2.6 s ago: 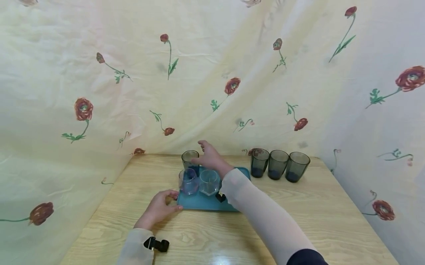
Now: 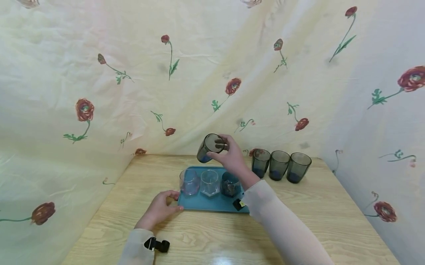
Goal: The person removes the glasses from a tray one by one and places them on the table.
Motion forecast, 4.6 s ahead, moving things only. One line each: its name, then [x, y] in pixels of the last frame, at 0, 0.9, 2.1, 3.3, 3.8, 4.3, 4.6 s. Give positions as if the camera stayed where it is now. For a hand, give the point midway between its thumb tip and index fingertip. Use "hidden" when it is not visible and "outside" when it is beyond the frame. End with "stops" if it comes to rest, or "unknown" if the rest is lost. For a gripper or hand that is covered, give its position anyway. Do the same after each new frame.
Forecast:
tall smoky gray tumbler: [209, 148] [248, 152] [306, 142] [331, 153] [326, 161] [321, 168] [320, 169]
right hand: [220, 144] [260, 151] [320, 139] [345, 149] [339, 154] [335, 162] [333, 163]

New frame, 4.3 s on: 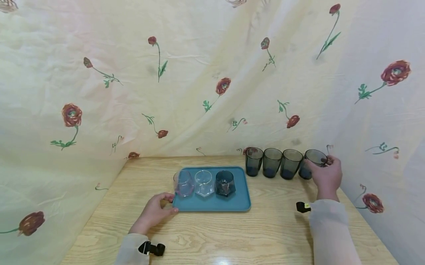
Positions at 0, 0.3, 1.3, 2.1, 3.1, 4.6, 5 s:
right hand: [326, 157] [324, 158] [324, 160] [327, 154] [262, 149] [230, 180] [235, 176]

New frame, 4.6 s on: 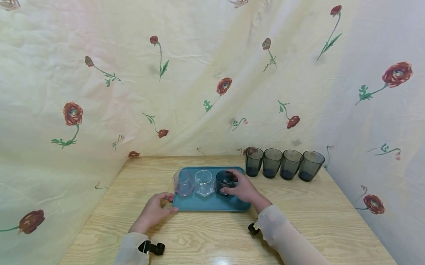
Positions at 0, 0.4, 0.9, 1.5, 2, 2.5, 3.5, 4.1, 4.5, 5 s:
short dark faceted glass: [225, 183] [229, 179] [245, 178] [257, 184] stops
right hand: [230, 179] [235, 176] [252, 175] [265, 178] [268, 177] [266, 176] [266, 176] [266, 170] [253, 169] [233, 170]

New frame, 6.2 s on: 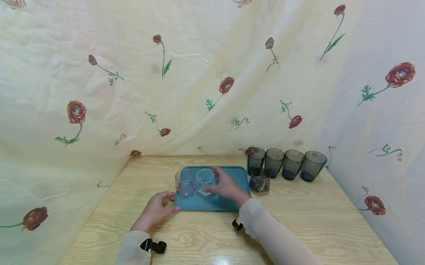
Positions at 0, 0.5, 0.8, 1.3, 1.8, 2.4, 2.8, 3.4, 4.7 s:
short clear faceted glass: [206, 183] [206, 182] [206, 182] [208, 180] [216, 178] [234, 178] [255, 179] [283, 175] [288, 180]
right hand: [214, 177] [210, 180] [210, 181] [213, 179] [221, 175] [239, 176] [261, 178] [289, 173] [296, 179]

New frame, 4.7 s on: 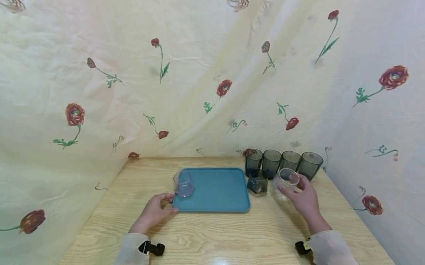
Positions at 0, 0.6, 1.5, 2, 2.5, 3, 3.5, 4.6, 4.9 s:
right hand: [293, 180] [291, 183] [291, 182] [289, 181] [289, 181] [290, 181] [292, 175] [254, 164] [238, 164]

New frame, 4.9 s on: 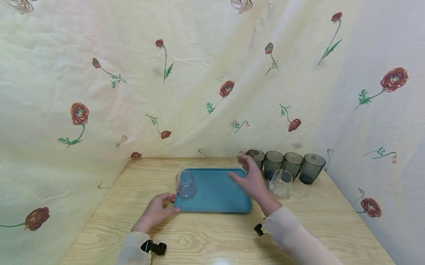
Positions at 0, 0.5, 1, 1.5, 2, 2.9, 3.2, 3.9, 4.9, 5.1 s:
short pink faceted glass: [186, 185] [186, 185] [186, 185] [186, 185] [186, 184] [186, 184] [189, 182] [205, 177] [236, 178] [246, 178]
right hand: [240, 164] [222, 168] [204, 173] [196, 180] [194, 182] [192, 180] [196, 177] [212, 175] [244, 177] [253, 177]

